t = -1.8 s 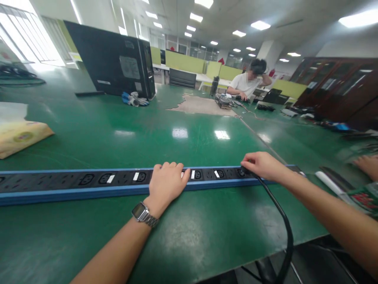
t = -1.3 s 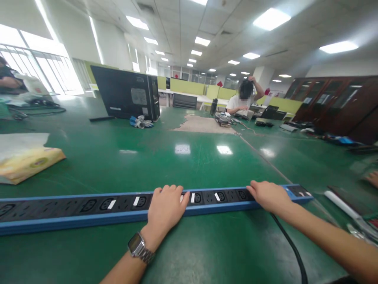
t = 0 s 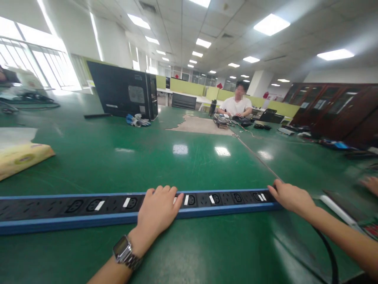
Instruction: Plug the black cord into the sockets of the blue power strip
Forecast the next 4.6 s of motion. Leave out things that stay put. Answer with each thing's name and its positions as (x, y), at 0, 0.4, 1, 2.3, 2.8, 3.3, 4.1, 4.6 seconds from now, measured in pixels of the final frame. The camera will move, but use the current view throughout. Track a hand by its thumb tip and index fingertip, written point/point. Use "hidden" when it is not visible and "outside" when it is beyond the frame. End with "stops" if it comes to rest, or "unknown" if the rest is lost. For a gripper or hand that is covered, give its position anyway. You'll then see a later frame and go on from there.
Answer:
black power cord with plug: (326, 244) (327, 229) (316, 242) (195, 274) (190, 256) (124, 279) (213, 253) (224, 278)
left hand: (182, 194)/(176, 197) (182, 194)/(176, 197) (183, 194)/(176, 197) (152, 221)/(140, 196) (109, 227)/(108, 195) (109, 226)/(107, 199) (111, 221)/(108, 194) (110, 219)/(108, 193)
right hand: (270, 187)/(277, 191) (271, 187)/(278, 192) (264, 178)/(272, 183) (165, 191)/(178, 201) (140, 193)/(156, 195) (101, 218)/(108, 208) (182, 178)/(189, 185) (198, 193)/(204, 192)

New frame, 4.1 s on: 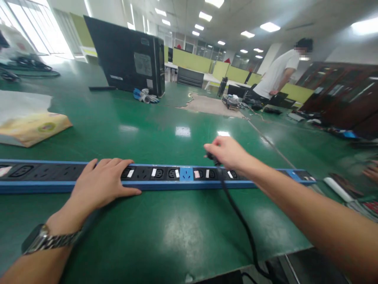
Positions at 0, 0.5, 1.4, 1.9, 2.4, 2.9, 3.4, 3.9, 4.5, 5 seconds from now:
black power cord with plug: (237, 211) (243, 230) (307, 212) (336, 216) (326, 215) (305, 213) (302, 214) (260, 216) (218, 214) (181, 215)
right hand: (208, 150)/(211, 158) (219, 166)/(223, 165) (272, 164)/(272, 169) (299, 165)/(297, 168) (295, 166)/(293, 168) (269, 168)/(268, 171) (266, 168)/(268, 174) (229, 164)/(228, 169) (191, 162)/(191, 166) (151, 166)/(152, 170)

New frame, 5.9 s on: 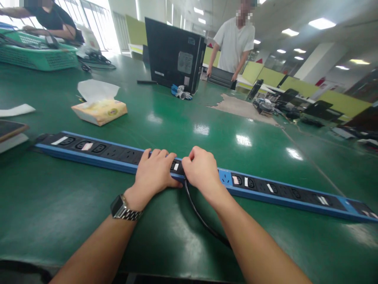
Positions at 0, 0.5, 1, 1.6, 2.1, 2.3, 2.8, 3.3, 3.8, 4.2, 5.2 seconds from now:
black power cord with plug: (200, 218) (199, 221) (206, 224) (201, 226) (251, 229) (241, 230) (271, 231) (268, 230) (271, 239) (317, 246) (345, 261)
left hand: (180, 180)/(175, 160) (184, 163)/(178, 164) (190, 166)/(184, 162) (194, 165)/(189, 167) (236, 171)/(230, 173) (230, 172)/(224, 173) (267, 181)/(261, 181) (265, 180)/(260, 180) (261, 182)/(257, 181) (302, 183)/(294, 181) (320, 192)/(311, 195)
right hand: (189, 158)/(189, 161) (185, 160)/(187, 163) (230, 169)/(228, 162) (258, 183)/(258, 175) (276, 184)/(273, 179) (274, 184)/(271, 180) (292, 187)/(288, 185) (288, 185)/(284, 185) (291, 185)/(283, 186) (330, 195)/(315, 194) (324, 191)/(314, 188)

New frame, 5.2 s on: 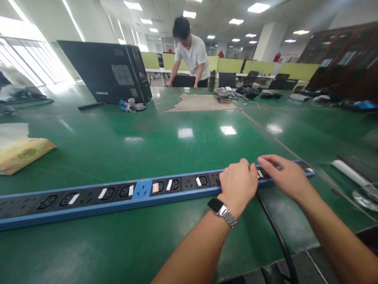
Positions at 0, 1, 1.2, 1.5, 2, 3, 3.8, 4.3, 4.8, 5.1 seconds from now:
black power cord with plug: (276, 230) (312, 219) (338, 213) (321, 205) (323, 201) (305, 215) (218, 228) (182, 230) (145, 237) (131, 240)
left hand: (250, 167)/(248, 171) (122, 204)/(119, 183) (122, 204)/(120, 182) (120, 205)/(120, 182) (126, 202)/(124, 180) (148, 195)/(140, 173) (132, 201)/(125, 177) (125, 203)/(122, 174) (116, 198)/(121, 177) (113, 198)/(121, 178)
right hand: (258, 163)/(255, 162) (274, 156)/(273, 150) (288, 162)/(286, 157) (275, 170)/(274, 168) (291, 153)/(288, 151) (256, 165)/(258, 166) (184, 170)/(188, 173) (146, 174)/(149, 177) (105, 183)/(111, 183) (100, 190)/(106, 188)

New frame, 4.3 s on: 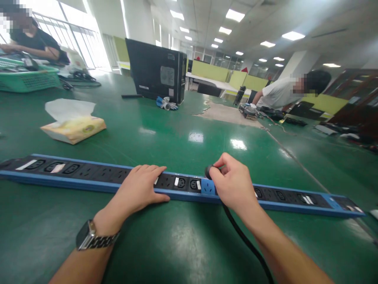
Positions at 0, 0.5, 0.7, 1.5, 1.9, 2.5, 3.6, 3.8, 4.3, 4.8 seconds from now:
black power cord with plug: (243, 237) (197, 232) (180, 231) (232, 248) (285, 249) (346, 255) outside outside (352, 266) (289, 255)
left hand: (169, 193)/(167, 165) (164, 186)/(167, 168) (163, 186)/(169, 169) (166, 191)/(164, 163) (165, 189)/(163, 163) (163, 188)/(161, 163) (163, 188)/(161, 164) (162, 189)/(161, 164) (163, 189)/(162, 167) (165, 192)/(164, 168)
right hand: (203, 172)/(204, 176) (164, 171)/(164, 172) (158, 176)/(159, 175) (211, 178)/(209, 179) (253, 184)/(249, 185) (306, 189)/(298, 187) (325, 196)/(317, 191) (340, 197)/(333, 193) (297, 194)/(292, 193) (251, 184)/(248, 185)

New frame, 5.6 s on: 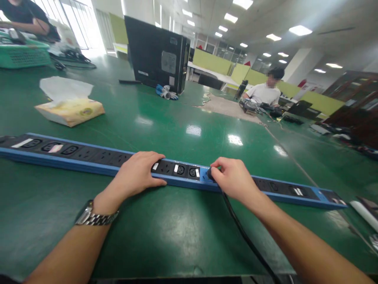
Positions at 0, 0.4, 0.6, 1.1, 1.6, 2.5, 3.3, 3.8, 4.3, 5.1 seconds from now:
black power cord with plug: (241, 229) (236, 221) (196, 223) (185, 226) (228, 239) (275, 238) (257, 245) (260, 241) (289, 252) (317, 245)
left hand: (165, 184)/(165, 161) (164, 185)/(166, 160) (165, 184)/(165, 155) (151, 178)/(145, 170) (215, 172)/(211, 170) (254, 180)/(248, 178) (242, 177)/(236, 178) (246, 182)/(241, 182) (286, 214)/(288, 198) (213, 174)/(206, 166)
right hand: (221, 171)/(217, 173) (201, 161)/(199, 163) (171, 161)/(170, 166) (166, 160)/(165, 164) (240, 179)/(238, 175) (294, 185)/(282, 185) (291, 186)/(280, 186) (290, 186)/(280, 186) (289, 200)/(271, 185) (273, 184)/(283, 193)

